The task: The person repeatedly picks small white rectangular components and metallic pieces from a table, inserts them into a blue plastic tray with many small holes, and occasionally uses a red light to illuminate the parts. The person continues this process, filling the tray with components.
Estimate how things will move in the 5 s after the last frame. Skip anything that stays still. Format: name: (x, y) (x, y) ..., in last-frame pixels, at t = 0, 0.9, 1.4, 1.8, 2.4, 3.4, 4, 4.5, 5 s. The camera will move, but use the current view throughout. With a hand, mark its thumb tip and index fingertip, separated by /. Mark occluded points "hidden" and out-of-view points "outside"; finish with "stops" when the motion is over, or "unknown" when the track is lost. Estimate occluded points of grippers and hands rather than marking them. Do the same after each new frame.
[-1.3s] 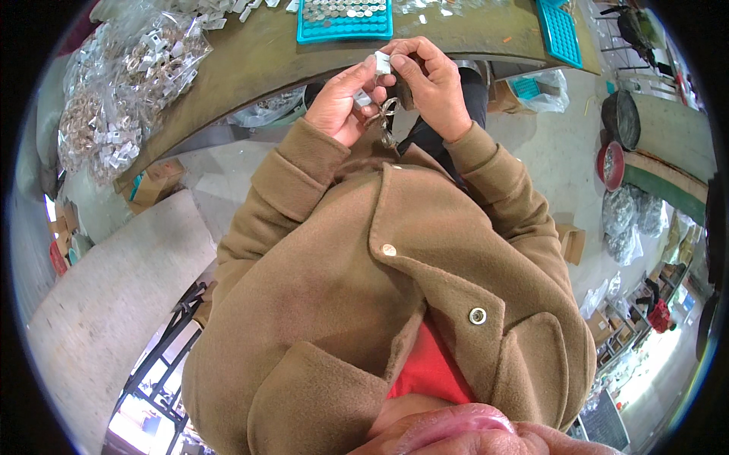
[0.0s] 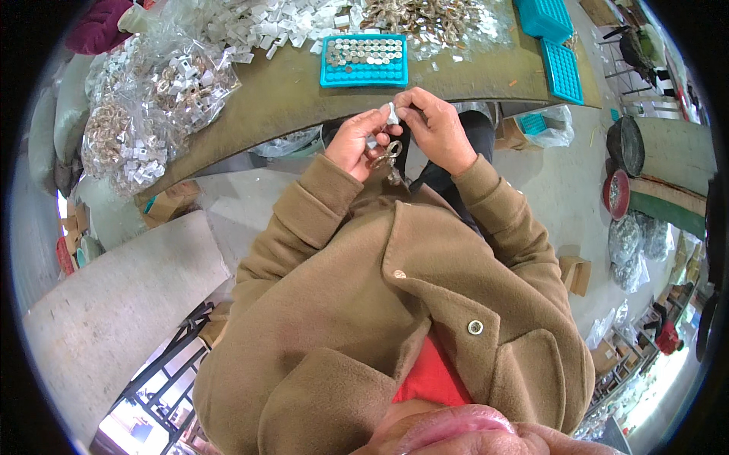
metal ring with dark green stone: hidden hidden hidden (350, 13) (334, 42) (359, 78) (366, 80) (362, 81) (356, 87)
shiny gold ring: hidden hidden hidden hidden (328, 56) (314, 127) (330, 137) (334, 134) (318, 133)
left hand: (382, 107)/(392, 115) (169, 42)/(165, 37) (331, 56)/(344, 48) (315, 38)/(324, 35) (302, 49)/(311, 46) (343, 83)/(351, 92) (356, 88)/(361, 90) (347, 86)/(356, 92) (339, 84)/(346, 87)
right hand: (405, 109)/(402, 108) (396, 10)/(400, 3) (395, 6)/(400, 0) (355, 16)/(354, 9) (336, 47)/(332, 39) (370, 74)/(355, 66) (378, 75)/(365, 64) (368, 89)/(363, 70) (370, 91)/(347, 69)

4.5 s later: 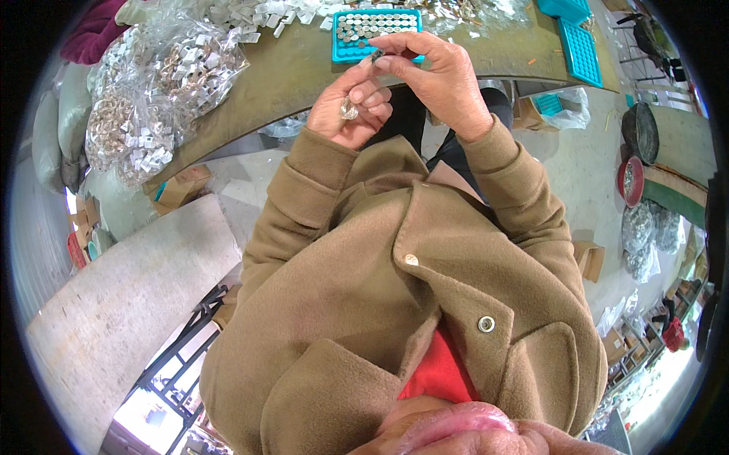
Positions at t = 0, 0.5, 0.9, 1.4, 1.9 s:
shiny gold ring: (349, 110) (331, 109) (336, 102) (349, 109) hidden
left hand: (360, 61)/(371, 67) (353, 58)/(360, 62) (348, 56)/(347, 63) (365, 68)/(367, 73) (380, 60)/(377, 56)
right hand: (384, 63)/(378, 44) (386, 66)/(361, 42) (383, 68)/(376, 47) (389, 66)/(383, 50) (390, 54)/(391, 53)

